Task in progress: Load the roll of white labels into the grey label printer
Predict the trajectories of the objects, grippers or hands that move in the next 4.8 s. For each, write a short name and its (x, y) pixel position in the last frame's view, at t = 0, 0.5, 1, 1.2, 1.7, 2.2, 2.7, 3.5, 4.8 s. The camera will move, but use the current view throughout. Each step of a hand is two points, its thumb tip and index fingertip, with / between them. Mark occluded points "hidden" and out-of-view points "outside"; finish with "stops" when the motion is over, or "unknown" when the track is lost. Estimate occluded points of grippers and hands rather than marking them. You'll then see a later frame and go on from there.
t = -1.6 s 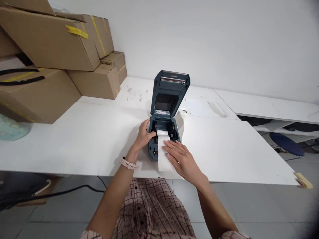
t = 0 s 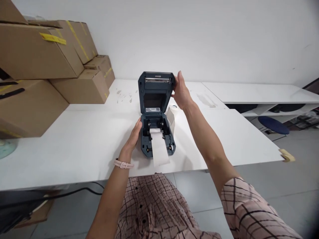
grey label printer with hinged lid: (157, 117) (157, 132) (157, 133) (158, 132) (157, 133) (157, 133) (159, 132) (156, 115) (156, 116)
small narrow white paper roll: (156, 132) (156, 132) (156, 132) (156, 132) (156, 132) (161, 163) (162, 159) (162, 159) (193, 121)
right hand: (179, 71)/(164, 70) (169, 132)/(166, 117) (169, 141)/(174, 126) (168, 139)/(172, 128) (168, 139)/(172, 127) (162, 145)/(161, 128) (172, 146)/(172, 129) (164, 77)/(169, 58) (194, 127)/(190, 121)

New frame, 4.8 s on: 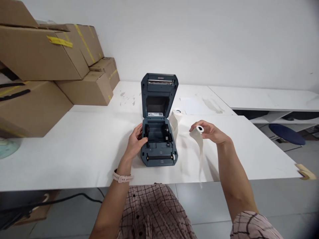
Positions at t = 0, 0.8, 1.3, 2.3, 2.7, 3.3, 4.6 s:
small narrow white paper roll: (198, 131) (186, 133) stops
large wide roll of white labels: (176, 115) (178, 114) (172, 120) (159, 132) stops
right hand: (199, 136)/(194, 128) (178, 120)/(177, 108) (173, 129)/(162, 118) (154, 146)/(152, 135) (151, 144)/(146, 131) (151, 172)/(148, 149) (146, 172)/(149, 147)

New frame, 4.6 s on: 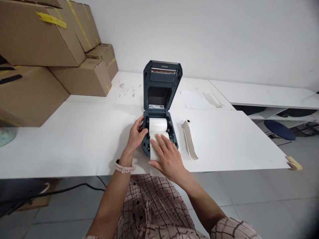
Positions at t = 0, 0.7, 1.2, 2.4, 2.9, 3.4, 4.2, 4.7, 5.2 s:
grey label printer with hinged lid: (160, 112) (160, 112) (160, 117) (158, 128) (159, 130) (160, 132) stops
large wide roll of white labels: (158, 125) (159, 127) (160, 129) (162, 169) stops
left hand: (148, 128)/(145, 115) (174, 180)/(176, 162) (167, 190)/(170, 186) (156, 140)/(151, 133) (156, 140)/(149, 132) (156, 140)/(150, 132) (161, 161)/(157, 167) (141, 154)/(143, 162) (143, 149)/(142, 134)
right hand: (147, 162)/(151, 138) (188, 106)/(187, 94) (198, 77)/(178, 73) (172, 139)/(173, 129) (172, 141)/(174, 129) unknown

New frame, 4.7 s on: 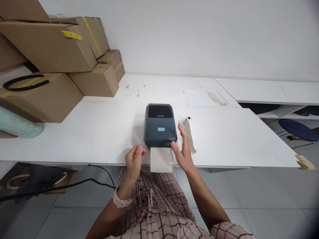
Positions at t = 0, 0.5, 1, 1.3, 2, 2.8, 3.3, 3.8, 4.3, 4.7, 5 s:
grey label printer with hinged lid: (160, 125) (160, 126) (161, 114) (160, 109) stops
small narrow white paper roll: (187, 122) (187, 122) (187, 122) (187, 122) (187, 122) (187, 122) (187, 122) (199, 114) (157, 124) stops
large wide roll of white labels: (161, 159) (161, 159) (161, 159) (161, 159) (158, 121) (180, 106) (180, 110) stops
left hand: (142, 145)/(145, 152) (144, 140)/(144, 129) (147, 114)/(143, 104) (152, 122)/(147, 108) (148, 124)/(145, 111) stops
right hand: (171, 142)/(177, 125) (177, 137)/(176, 126) (174, 99)/(184, 86) (168, 75)/(179, 68) (154, 128)/(151, 115) (180, 111)/(178, 95) (191, 118)/(187, 107) (197, 118)/(185, 111) (159, 126)/(152, 121) (160, 137)/(153, 135) (159, 143)/(152, 137)

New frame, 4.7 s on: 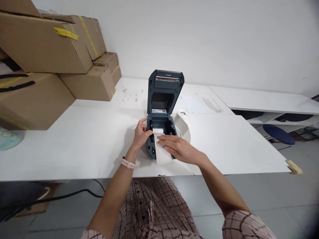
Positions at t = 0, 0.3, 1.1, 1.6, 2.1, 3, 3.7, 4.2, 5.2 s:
grey label printer with hinged lid: (162, 116) (162, 116) (162, 116) (162, 116) (163, 117) hidden (165, 135) (164, 133) (164, 116)
small narrow white paper roll: (159, 133) (160, 134) (161, 134) (162, 134) (162, 134) (162, 134) (167, 165) stops
left hand: (151, 132)/(148, 118) (152, 132)/(148, 119) (156, 131)/(149, 117) (157, 130)/(148, 117) (146, 120)/(148, 116) (157, 144)/(147, 135) (164, 163)/(156, 175) (153, 152)/(145, 138) (158, 129)/(149, 116)
right hand: (165, 147)/(156, 144) (164, 153)/(156, 146) (166, 157)/(158, 149) (175, 151)/(169, 137) (191, 79)/(180, 72) unknown

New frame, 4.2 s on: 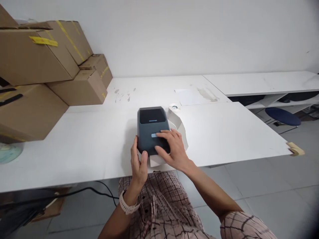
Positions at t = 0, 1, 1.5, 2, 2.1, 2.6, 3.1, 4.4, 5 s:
grey label printer with hinged lid: (154, 130) (152, 113) stops
small narrow white paper roll: (157, 161) (157, 161) (150, 129) (206, 125) (193, 125) (184, 126) stops
large wide roll of white labels: (173, 110) (173, 110) (173, 110) (173, 110) (173, 110) (173, 110) (175, 105) (151, 126) (152, 126)
left hand: (143, 150)/(136, 137) (148, 127)/(139, 115) (143, 130)/(134, 115) (143, 129)/(136, 115) (144, 129)/(136, 116) (143, 129)/(137, 116) stops
right hand: (157, 147)/(156, 137) (156, 91)/(164, 70) (150, 130)/(147, 131) (208, 126)/(204, 119) (195, 128)/(192, 120) (189, 116)/(187, 104) (171, 108)/(167, 107) (151, 158)/(145, 146) (147, 160)/(145, 145)

